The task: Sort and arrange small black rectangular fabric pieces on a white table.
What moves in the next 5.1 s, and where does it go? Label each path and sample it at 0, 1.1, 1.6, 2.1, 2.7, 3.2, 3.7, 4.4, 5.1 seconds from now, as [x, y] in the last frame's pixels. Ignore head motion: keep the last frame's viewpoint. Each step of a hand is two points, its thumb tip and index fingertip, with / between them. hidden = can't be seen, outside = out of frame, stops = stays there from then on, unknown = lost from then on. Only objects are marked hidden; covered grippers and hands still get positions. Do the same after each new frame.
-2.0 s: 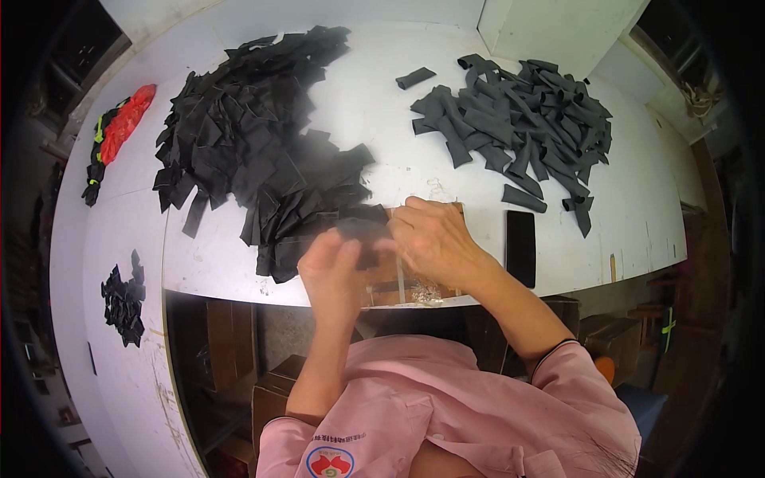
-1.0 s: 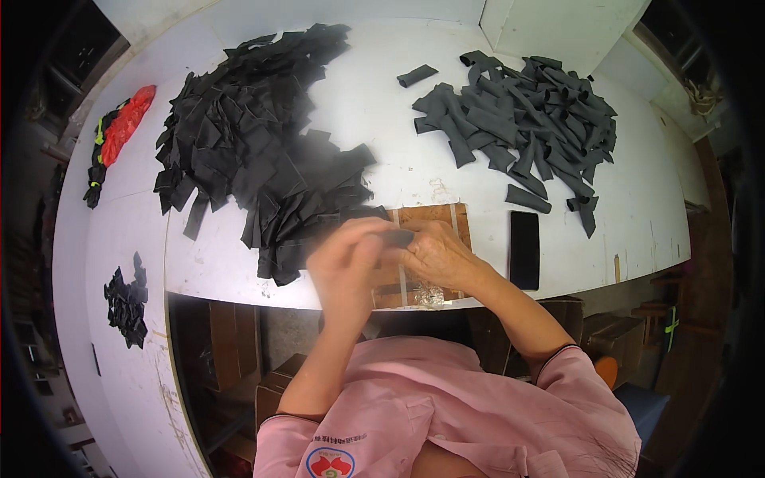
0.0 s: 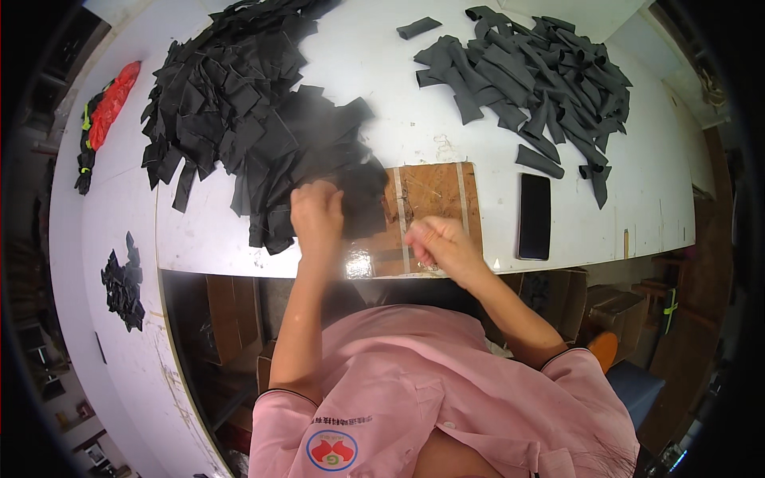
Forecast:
black fabric sleeve: hidden [367, 234] [356, 238] [349, 233] [374, 256] [392, 258] [373, 208] [383, 208] [396, 200]
left hand: [335, 194]/[328, 191] [320, 271]/[322, 255] [326, 269]/[325, 269] [337, 258]/[329, 249] [356, 279]/[353, 249] [379, 251]/[374, 238] [345, 204]/[374, 172] [372, 211]/[375, 198] [411, 211]/[400, 206]
right hand: [416, 222]/[409, 243] [350, 238]/[344, 240] [366, 278]/[377, 268] [364, 251]/[361, 244] [374, 249]/[376, 260] [402, 239]/[405, 241] [386, 187]/[394, 205] [391, 212]/[403, 196] [390, 222]/[401, 216]

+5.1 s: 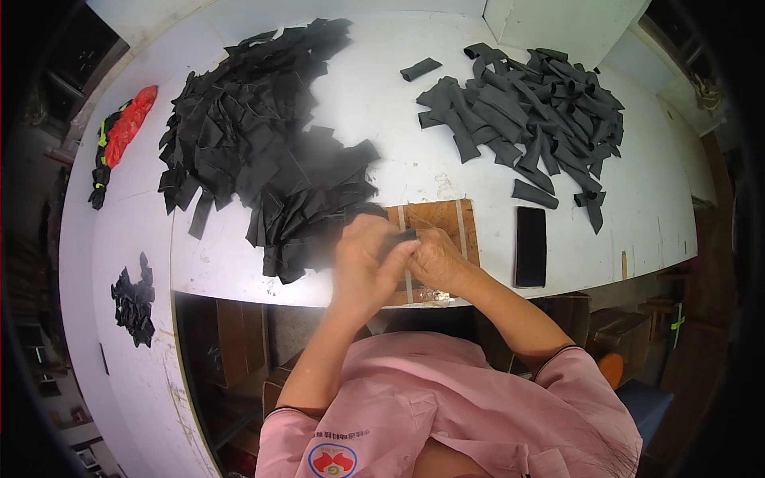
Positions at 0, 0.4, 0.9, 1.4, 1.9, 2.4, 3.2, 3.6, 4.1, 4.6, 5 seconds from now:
black fabric sleeve: [399, 238] [379, 248] [467, 86] [395, 125] stops
black fabric sleeve: hidden hidden hidden [360, 247] [363, 273] [363, 272] [358, 286] [357, 289] [372, 301] [369, 293] [376, 313]
left hand: [410, 248]/[401, 244] [349, 244]/[360, 232] [359, 241]/[347, 229] [349, 247]/[348, 253] [339, 276]/[338, 274] [342, 293]/[341, 287] [347, 294]/[343, 291] [355, 309]/[348, 290] [359, 312]/[349, 290] [356, 297]/[352, 276] [365, 307]/[353, 278]
right hand: [392, 258]/[402, 253] [384, 262]/[408, 248] [437, 142]/[416, 171] [402, 271]/[402, 287] [360, 276]/[349, 275] [360, 261]/[351, 273] [369, 300]/[367, 291] [368, 302]/[367, 306] [375, 295]/[380, 307] [380, 294]/[390, 286] [388, 302]/[391, 299]

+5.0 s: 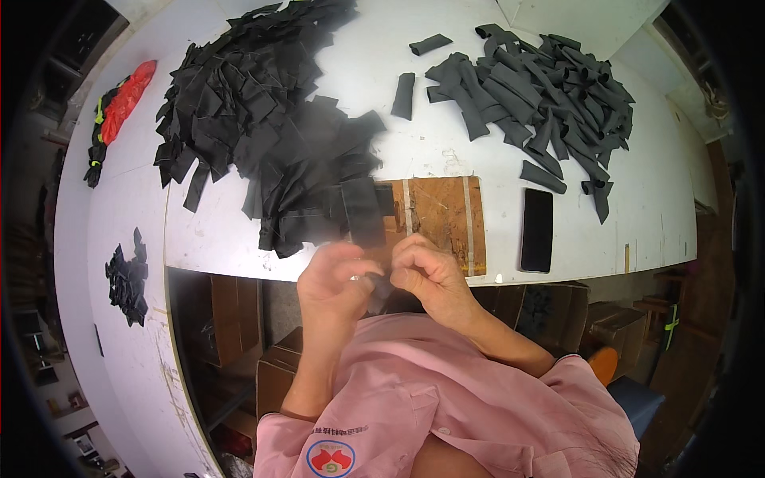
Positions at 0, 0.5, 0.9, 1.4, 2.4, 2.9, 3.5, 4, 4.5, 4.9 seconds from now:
black fabric sleeve: [379, 290] [394, 326] [398, 271] [394, 274] [376, 187] [387, 233] [386, 206] [396, 216] [393, 226] [390, 214]
left hand: [367, 284]/[356, 251] [383, 335]/[397, 282] [398, 272]/[386, 246] [375, 269]/[367, 248] [370, 199]/[361, 153] [370, 247]/[355, 209] [360, 214]/[379, 176] [387, 219]/[377, 188] [374, 225]/[379, 200] [374, 215]/[372, 210]
right hand: [392, 278]/[395, 276] [402, 303]/[402, 311] [402, 274]/[417, 266] [401, 268]/[414, 262] [390, 184]/[403, 180] [400, 224]/[414, 224] [398, 187]/[402, 211] [393, 196]/[400, 216] [397, 207]/[402, 222] [405, 218]/[416, 208]

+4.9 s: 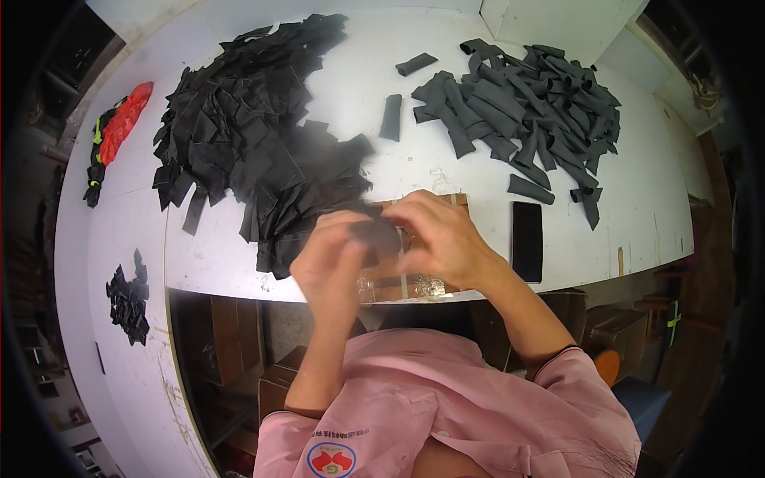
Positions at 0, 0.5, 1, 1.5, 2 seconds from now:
black fabric sleeve: [378, 237] [402, 231] [391, 237] [367, 240] [393, 135]
left hand: [362, 238]/[360, 234] [406, 245]/[397, 230] [372, 236]/[375, 220] [336, 228]/[341, 228] [345, 246]/[340, 239]
right hand: [392, 239]/[403, 229] [392, 251]/[405, 245] [387, 251]/[407, 242] [382, 254]/[402, 249] [407, 149]/[406, 123]

